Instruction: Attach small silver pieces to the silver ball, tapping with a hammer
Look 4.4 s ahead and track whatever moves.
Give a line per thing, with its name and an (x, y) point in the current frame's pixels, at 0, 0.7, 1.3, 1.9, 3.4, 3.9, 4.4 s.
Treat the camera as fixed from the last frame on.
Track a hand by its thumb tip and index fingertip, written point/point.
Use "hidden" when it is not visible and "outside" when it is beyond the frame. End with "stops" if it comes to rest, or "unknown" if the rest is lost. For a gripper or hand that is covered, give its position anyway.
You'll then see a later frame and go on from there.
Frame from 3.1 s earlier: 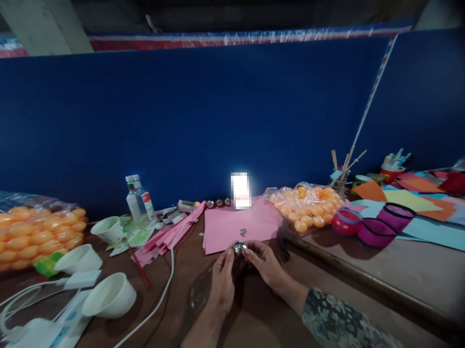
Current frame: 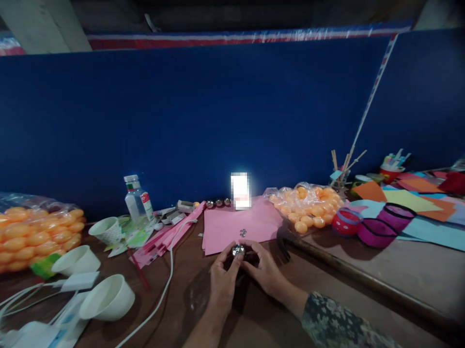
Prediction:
claw hammer with wooden handle: (349, 271) (349, 271) (349, 271) (349, 271) (294, 265) (286, 272) (288, 267)
left hand: (239, 254)/(234, 241) (241, 255)/(237, 244) (242, 254)/(239, 245) (238, 251)/(233, 238) (247, 261)/(239, 243) (245, 260)/(240, 243) (235, 254)/(235, 244)
right hand: (241, 261)/(240, 242) (242, 262)/(240, 245) (242, 262)/(239, 246) (247, 261)/(243, 240) (296, 282)/(299, 289) (290, 284)/(291, 291) (287, 284)/(288, 292)

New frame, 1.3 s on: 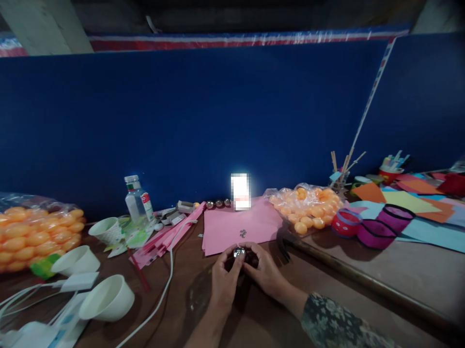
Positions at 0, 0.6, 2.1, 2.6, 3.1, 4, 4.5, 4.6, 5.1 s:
claw hammer with wooden handle: (349, 272) (349, 272) (294, 265) (286, 272) (288, 267) (286, 272) (287, 270) (284, 276) (285, 271)
right hand: (242, 263)/(240, 246) (247, 261)/(243, 240) (296, 282)/(299, 289) (291, 284)/(291, 292) (287, 284)/(288, 292) (289, 290)/(290, 298) (287, 288)/(285, 291) stops

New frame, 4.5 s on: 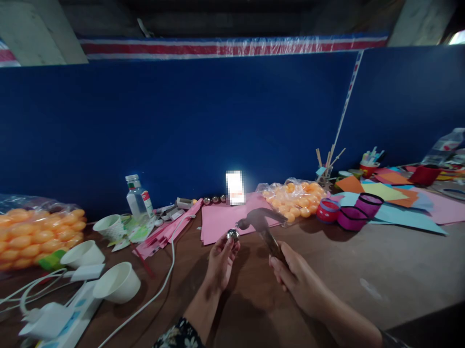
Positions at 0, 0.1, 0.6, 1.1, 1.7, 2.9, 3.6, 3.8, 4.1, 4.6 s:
claw hammer with wooden handle: (274, 247) (272, 252) (273, 248) (269, 255) (274, 249) (268, 256) (267, 255) (267, 254) stops
right hand: (273, 259)/(272, 263) (272, 262)/(271, 264) (272, 261)/(269, 262) (270, 265)/(268, 265) (272, 261)/(271, 264) (268, 264)/(265, 263) stops

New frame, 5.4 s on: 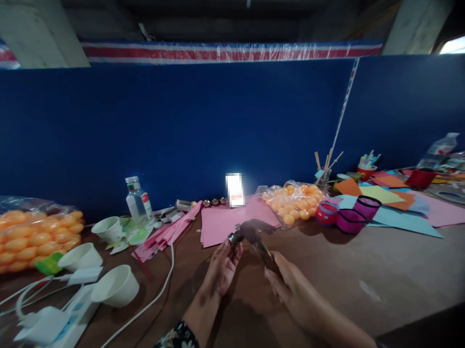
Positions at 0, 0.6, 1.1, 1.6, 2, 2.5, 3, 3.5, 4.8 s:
claw hammer with wooden handle: (268, 258) (271, 256) (268, 257) (270, 256) (271, 254) (270, 255) (270, 257) (299, 244) (317, 250)
right hand: (269, 270)/(264, 266) (271, 269)/(266, 265) (270, 268)/(268, 268) (270, 267)/(267, 267) (272, 266)/(271, 270) (271, 269)/(265, 266) (270, 268)/(266, 266) (292, 240)/(287, 231) (233, 221)/(235, 218)

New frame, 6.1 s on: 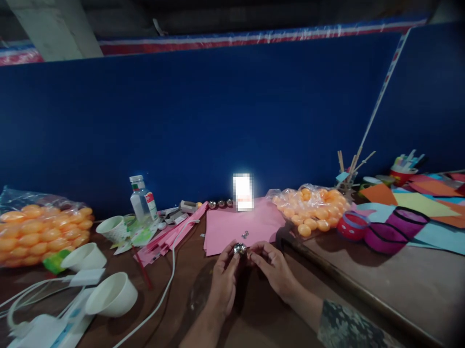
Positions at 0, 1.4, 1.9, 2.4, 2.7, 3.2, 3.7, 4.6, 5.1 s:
shiny silver ball: (240, 249) (245, 251) (244, 252) (245, 253) (245, 253) (245, 254) (245, 255) stops
left hand: (240, 255)/(235, 240) (243, 258)/(238, 242) (247, 261)/(240, 242) (245, 260)/(241, 245) (246, 260)/(241, 244) (246, 260)/(240, 242) (247, 264)/(242, 250) (246, 263)/(242, 245) (250, 266)/(245, 247)
right hand: (253, 254)/(250, 253) (252, 257)/(252, 262) (251, 258)/(251, 263) (251, 259)/(252, 265) (250, 259)/(253, 263) (249, 261)/(250, 246) (250, 261)/(247, 248) (252, 254)/(245, 251) (254, 252)/(244, 256)

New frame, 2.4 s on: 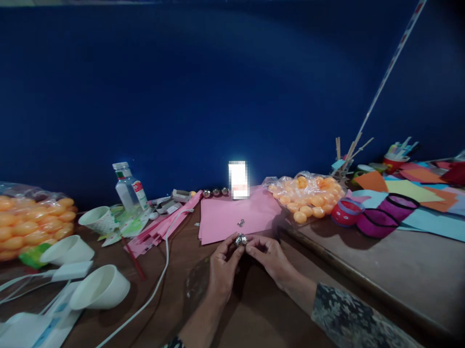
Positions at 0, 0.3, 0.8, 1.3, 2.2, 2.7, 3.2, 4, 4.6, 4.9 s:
shiny silver ball: (241, 241) (241, 241) (241, 242) (242, 243) (242, 243) (243, 246) (243, 248) (244, 251) stops
left hand: (242, 248)/(237, 233) (243, 248)/(237, 232) (243, 248)/(236, 231) (243, 251)/(238, 238) (242, 251)/(239, 233) (247, 254)/(242, 235) (247, 254)/(244, 236) (249, 258)/(249, 241) (248, 258)/(251, 241) unknown
right hand: (247, 247)/(249, 252) (247, 246)/(250, 250) (246, 249)/(246, 234) (247, 249)/(243, 236) (249, 242)/(241, 239) (251, 240)/(241, 245) (252, 239)/(240, 246) (249, 245)/(238, 244) (251, 243)/(242, 253) (250, 246)/(241, 250)

